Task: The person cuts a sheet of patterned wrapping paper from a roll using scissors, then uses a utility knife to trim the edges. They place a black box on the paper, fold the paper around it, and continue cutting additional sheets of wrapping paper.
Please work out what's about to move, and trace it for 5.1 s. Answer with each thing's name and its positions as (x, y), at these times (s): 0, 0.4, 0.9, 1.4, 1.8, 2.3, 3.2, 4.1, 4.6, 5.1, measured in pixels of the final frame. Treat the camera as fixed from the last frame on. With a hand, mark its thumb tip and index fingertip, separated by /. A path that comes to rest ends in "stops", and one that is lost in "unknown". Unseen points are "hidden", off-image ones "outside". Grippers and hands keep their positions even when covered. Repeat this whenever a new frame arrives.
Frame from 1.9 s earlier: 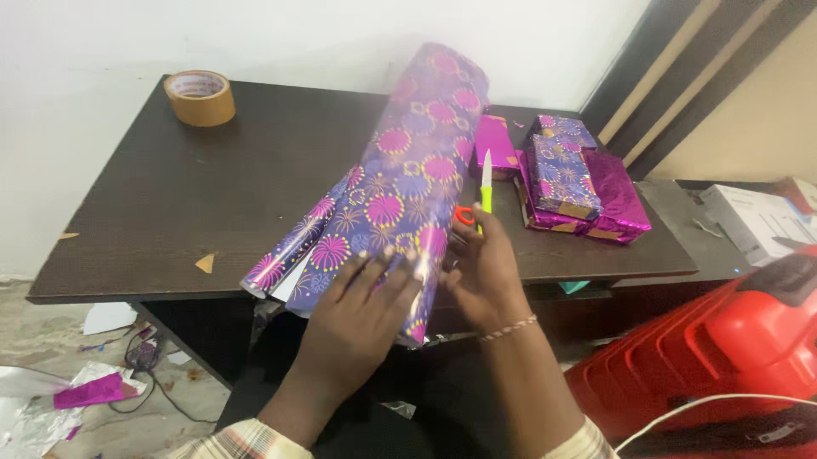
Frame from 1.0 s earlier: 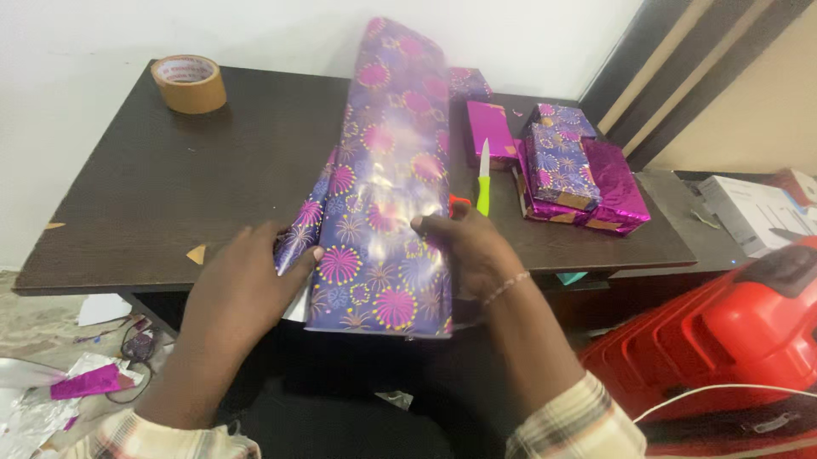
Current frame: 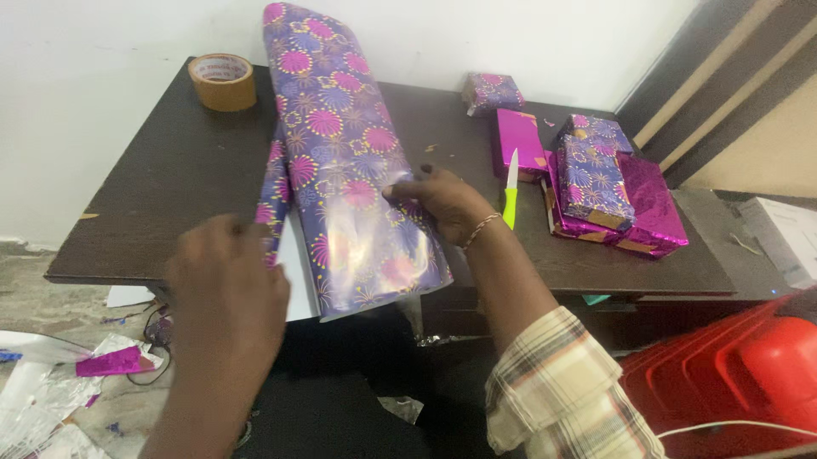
purple patterned wrapping paper roll: (338, 172) (347, 171) (341, 165) (352, 153) (355, 175) (366, 178) (365, 174) (399, 177) (381, 163) (391, 168)
left hand: (280, 271)/(258, 236) (297, 243)/(299, 223) (263, 226)/(223, 200) (368, 200)/(352, 187) (328, 198)/(312, 195) (329, 157)/(322, 149) (318, 149)/(278, 131) (366, 167)/(369, 159) (388, 138)/(379, 155) (391, 162)/(389, 171)
right hand: (389, 189)/(401, 167) (381, 191)/(408, 143) (338, 253)/(345, 172) (358, 220)/(379, 161) (380, 232)/(393, 159) (383, 245)/(400, 169) (423, 213)/(459, 115) (476, 184)/(504, 112) (414, 215)/(436, 125) (438, 186)/(483, 158)

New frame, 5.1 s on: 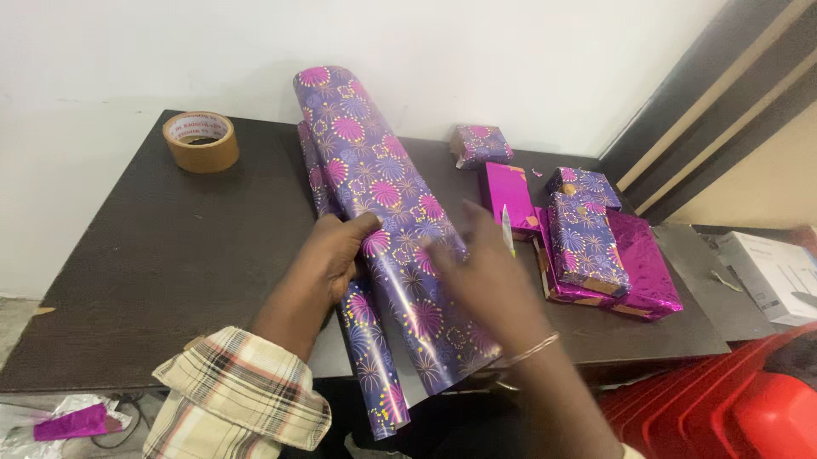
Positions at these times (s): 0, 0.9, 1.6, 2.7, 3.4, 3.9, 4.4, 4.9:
purple patterned wrapping paper roll: (380, 223) (404, 202) (417, 244) (348, 263) (348, 271) (384, 256) (370, 255) (342, 254)
black box: hidden hidden hidden hidden (470, 333) (470, 333) (470, 333) (438, 329)
left hand: (380, 216)/(378, 220) (449, 214)/(439, 202) (390, 320)/(378, 298) (323, 354)/(298, 318) (326, 346)/(305, 305) (327, 345)/(304, 304) (313, 347)/(293, 297) (277, 353)/(255, 300)
right hand: (431, 249)/(477, 213) (513, 197)/(489, 244) (540, 244)/(538, 245) (476, 276)/(500, 244) (446, 326)/(460, 287) (651, 237)/(677, 230) (514, 320)/(527, 301) (447, 357)/(463, 309)

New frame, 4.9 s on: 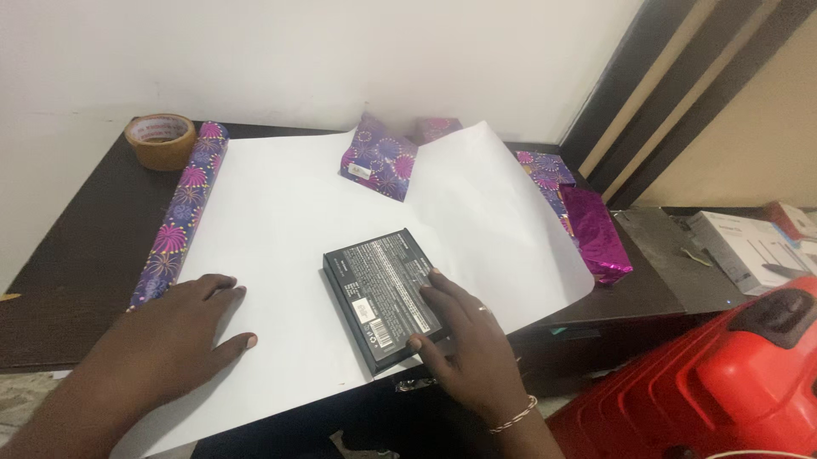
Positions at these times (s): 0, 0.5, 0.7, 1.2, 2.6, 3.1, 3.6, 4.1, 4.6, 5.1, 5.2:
purple patterned wrapping paper roll: (313, 249) (308, 251) (312, 248) (325, 243) (286, 227) (247, 230) (247, 262) stops
black box: (387, 297) (386, 298) (391, 299) (401, 297) (307, 298) (288, 294) (277, 303) (251, 299) (253, 282) (178, 240) (163, 232)
orange-handled scissors: hidden hidden hidden hidden hidden (440, 227) (498, 295) (500, 297) (479, 380) (374, 422) (370, 419)
left hand: (249, 339)/(231, 294) (323, 360)/(313, 323) (360, 327)/(337, 282) (375, 334)/(346, 272) (293, 367)/(246, 276) (277, 362)/(223, 270) (250, 381)/(211, 273) (216, 375)/(183, 299) (239, 343)/(234, 288) (169, 316)/(140, 275) (159, 314)/(123, 272)
right hand: (410, 335)/(427, 292) (410, 330)/(427, 289) (408, 329)/(430, 287) (524, 346)/(538, 334) (427, 315)/(432, 317) (435, 255)/(435, 220) (493, 301)/(496, 284) (504, 304)/(517, 291) (486, 382)/(467, 365) (373, 425)/(368, 404) (370, 402)/(362, 399)

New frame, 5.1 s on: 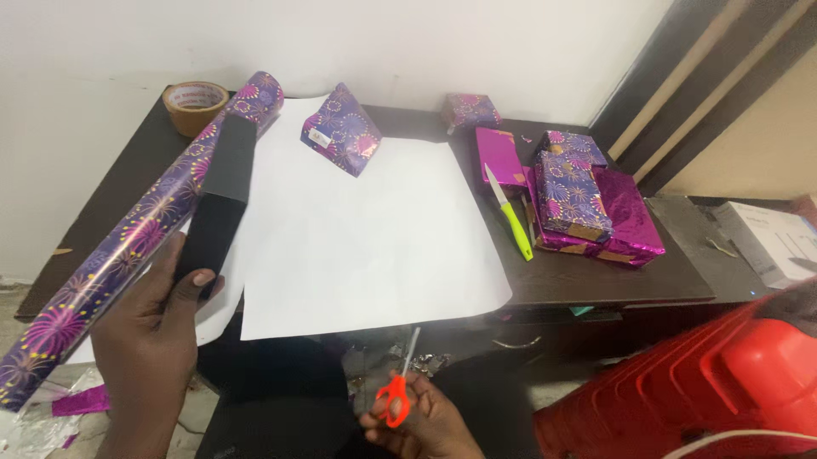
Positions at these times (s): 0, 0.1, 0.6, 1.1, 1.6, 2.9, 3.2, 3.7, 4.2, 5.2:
purple patterned wrapping paper roll: (287, 210) (287, 210) (287, 210) (287, 210) (287, 210) (251, 265) (265, 219) (285, 218) (271, 227) (242, 265)
black box: (220, 198) (207, 190) (245, 206) (256, 211) (255, 203) (288, 197) (416, 139) (597, 177) stops
orange-handled scissors: (397, 389) (393, 386) (413, 326) (431, 330) (441, 370) (340, 185) (484, 142) (679, 182) (539, 260) (348, 398)
left hand: (207, 275)/(179, 235) (197, 273)/(164, 231) (223, 279)/(208, 239) (240, 261)/(225, 230) (230, 246)/(219, 217) (248, 262)/(237, 225) (270, 266)/(256, 238) (279, 263)/(266, 250) (296, 290)/(274, 271) (295, 324)/(279, 306)
right hand: (395, 393)/(388, 375) (391, 372)/(382, 370) (404, 313)/(399, 321) (413, 324)/(418, 323) (433, 363)/(432, 360) (323, 191)/(345, 188) (481, 150)/(475, 148) (663, 170)/(664, 180) (552, 249)/(527, 263) (325, 408)/(347, 428)

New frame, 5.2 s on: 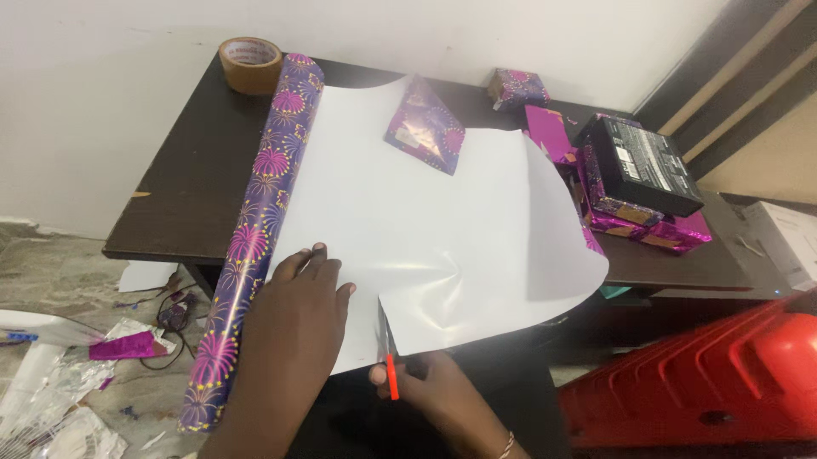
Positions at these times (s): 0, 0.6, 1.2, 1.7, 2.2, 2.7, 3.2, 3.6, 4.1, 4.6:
purple patterned wrapping paper roll: (364, 210) (361, 216) (355, 212) (358, 213) (352, 212) (349, 206) stops
orange-handled scissors: (389, 363) (396, 344) (384, 320) (386, 320) (384, 310) (382, 300) (377, 294) (378, 299) (379, 277) (379, 283)
left hand: (348, 289)/(330, 271) (341, 271)/(329, 270) (332, 255)/(330, 264) (334, 264)/(330, 259) (333, 263)/(331, 260) (334, 259)/(330, 259) (344, 259)/(334, 261) (341, 264)/(340, 260) stops
right hand: (371, 370)/(385, 392) (380, 348)/(393, 376) (372, 327)/(377, 348) (375, 329)/(384, 349) (373, 311)/(386, 342) (367, 300)/(383, 321) (368, 299)/(388, 335) (365, 305)/(387, 341) (364, 276)/(391, 309) (368, 285)/(390, 316)

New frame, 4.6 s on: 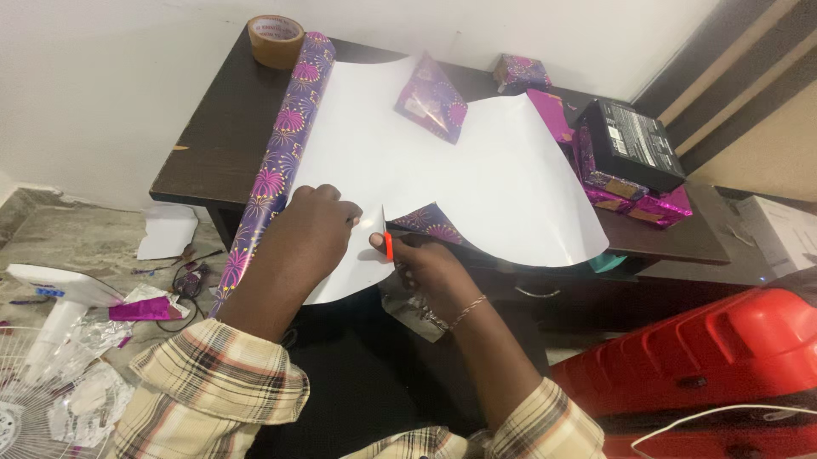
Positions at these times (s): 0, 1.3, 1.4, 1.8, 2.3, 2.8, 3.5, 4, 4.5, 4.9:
purple patterned wrapping paper roll: (360, 163) (364, 160) (364, 159) (368, 162) (362, 123) (354, 40) (340, 71) stops
orange-handled scissors: (387, 240) (387, 224) (387, 222) (391, 218) (390, 192) (379, 120) (383, 132) (386, 127) stops
left hand: (348, 219)/(353, 217) (356, 222)/(354, 221) (363, 215)/(357, 206) (327, 174)/(266, 161) (315, 94)/(282, 53) (279, 14)/outside (261, 33)/(271, 35) stops
right hand: (376, 239)/(395, 271) (371, 223)/(395, 248) (370, 222)/(400, 244) (375, 218)/(394, 239) (373, 194)/(387, 210) (360, 119)/(368, 134) (372, 127)/(382, 144) (374, 125)/(384, 143) (377, 119)/(382, 142) (377, 118)/(382, 141)

